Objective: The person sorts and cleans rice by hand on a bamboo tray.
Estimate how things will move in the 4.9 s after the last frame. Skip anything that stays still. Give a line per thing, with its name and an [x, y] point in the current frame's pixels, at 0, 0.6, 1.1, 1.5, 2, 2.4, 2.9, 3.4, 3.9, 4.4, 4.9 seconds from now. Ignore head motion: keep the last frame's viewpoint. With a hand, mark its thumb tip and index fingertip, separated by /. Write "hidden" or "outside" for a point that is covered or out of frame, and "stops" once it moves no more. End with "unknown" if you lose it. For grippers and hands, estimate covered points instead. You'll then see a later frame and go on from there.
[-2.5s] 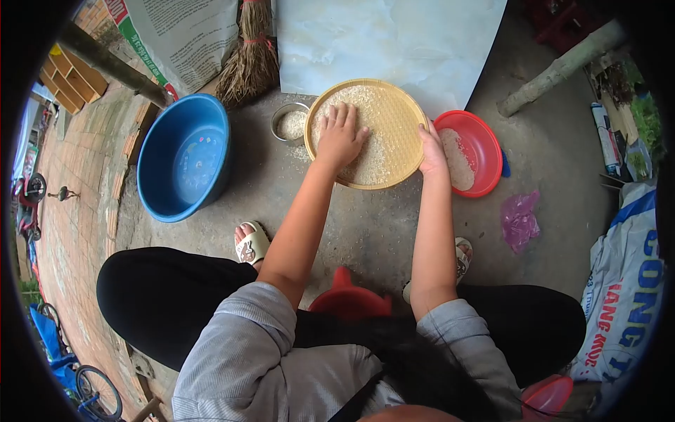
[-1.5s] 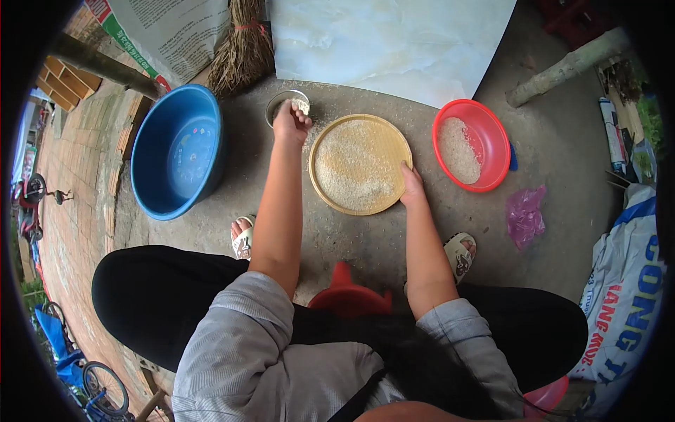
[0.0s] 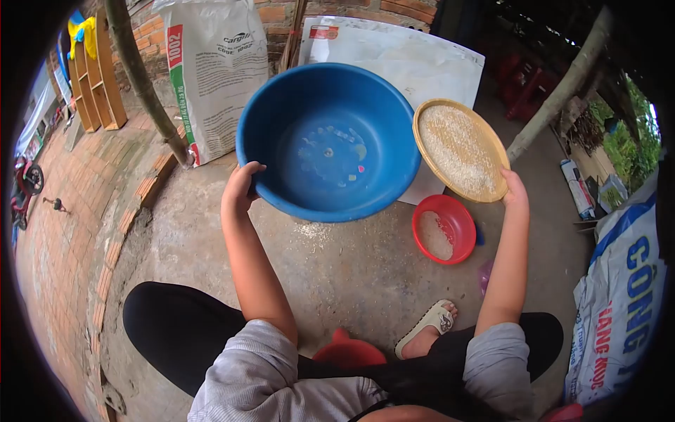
round woven bamboo tray: [461, 150] [422, 168] [388, 181] [389, 184] [383, 181] [384, 191] [348, 169] [287, 158] [337, 201] [364, 238] [370, 242]
large blue plastic basin: [328, 142] [364, 257] [361, 259] [361, 259] [361, 259] [361, 259] [361, 259] [363, 245] [429, 164] [413, 139] [364, 143]
left hand: [258, 165]/[261, 165] [323, 223]/[310, 222] [334, 159]/[318, 139] [338, 183]/[342, 178] [335, 185]/[338, 171] [333, 199]/[340, 182] [308, 163]/[309, 153] [262, 161]/[266, 160] [305, 183]/[308, 186] [344, 217]/[338, 215] [287, 124]/[308, 144]
right hand: [498, 164]/[490, 162] [466, 153]/[458, 155] [429, 152]/[421, 156] [426, 154]/[419, 157] [422, 176]/[427, 174] [426, 186]/[430, 183] [409, 204]/[419, 201] [415, 213]/[414, 219] [496, 170]/[488, 177] [474, 158]/[470, 162] [432, 144]/[426, 150]

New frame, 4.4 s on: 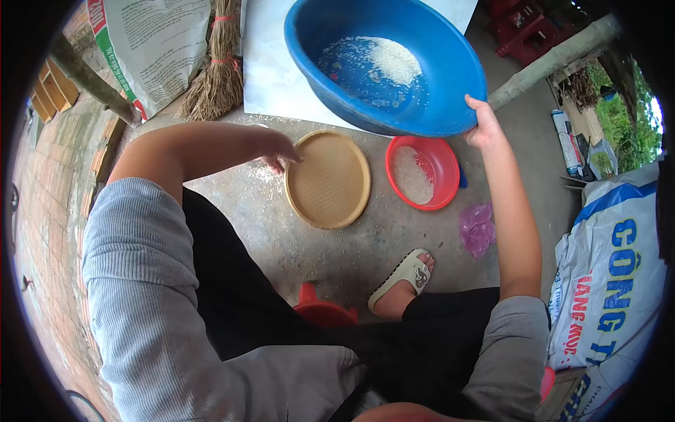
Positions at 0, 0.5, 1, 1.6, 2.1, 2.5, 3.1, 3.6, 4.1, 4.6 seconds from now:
large blue plastic basin: [385, 63] [318, 68] [195, 106] [159, 165] [164, 154] stops
red plastic bowl of rice: [423, 171] [423, 171] [423, 171] [421, 164] [417, 167] [380, 124] [323, 138] [339, 132] [351, 140] [321, 119]
left hand: [300, 159]/[295, 155] [213, 60]/[245, 78] [142, 149]/[143, 146] [140, 206]/[135, 219] [252, 169]/[254, 164] [332, 133]/[313, 131] [272, 131]/[282, 111] [290, 127]/[307, 96] [303, 127]/[326, 100] [277, 120]/[278, 119]
right hand: [466, 94]/[459, 97] [410, 71]/[402, 77] [278, 71]/[279, 86] [380, 170]/[391, 138] [384, 182]/[387, 176] [374, 178]/[366, 168] [362, 198]/[377, 179] stops

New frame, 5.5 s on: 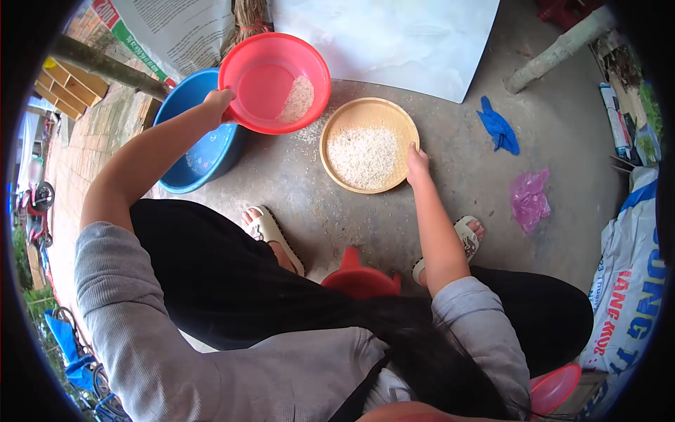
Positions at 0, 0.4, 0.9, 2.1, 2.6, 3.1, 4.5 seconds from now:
round woven bamboo tray: [369, 146] [430, 101] [426, 108] [399, 107] [454, 99] [371, 130] [359, 139]
red plastic bowl of rice: [274, 83] [288, 117] [368, 131] [368, 133] [354, 87] [312, 41] [467, 127]
left hand: [235, 93]/[235, 95] [246, 126]/[249, 127] [350, 143]/[350, 145] [346, 145]/[348, 143] [334, 117]/[332, 116] [287, 78]/[291, 78] [314, 138]/[308, 136]
right hand: [409, 143]/[405, 146] [479, 112]/[470, 112] [470, 101]/[464, 105] [442, 123]/[432, 121] [487, 131]/[480, 124] [413, 139]/[407, 138] [407, 145]/[412, 150]

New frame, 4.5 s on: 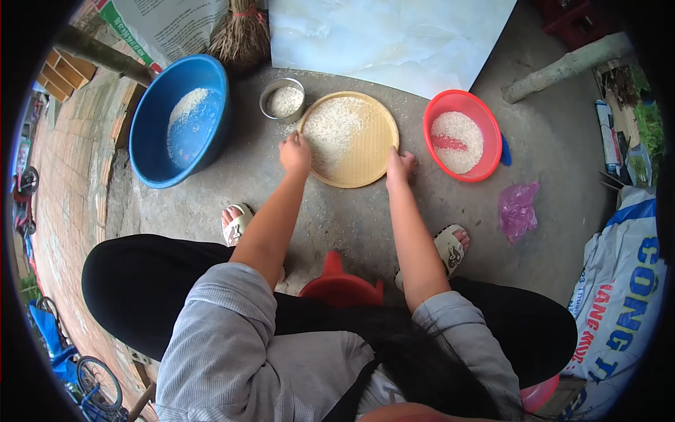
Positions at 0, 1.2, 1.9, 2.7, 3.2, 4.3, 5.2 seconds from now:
round woven bamboo tray: [348, 139] [356, 147] [361, 151] [333, 149] [338, 147] [348, 145] [345, 148]
left hand: [301, 135]/[295, 133] [301, 132]/[302, 144] [308, 139]/[308, 152] [281, 139]/[282, 153] [287, 136]/[286, 149] [377, 131]/[374, 108] [333, 107]/[336, 122]
right hand: [398, 148]/[403, 153] [406, 161]/[408, 163] [412, 159]/[412, 162] [382, 153]/[382, 162] [388, 154]/[389, 163] [394, 151]/[401, 132] [378, 138]/[396, 138]

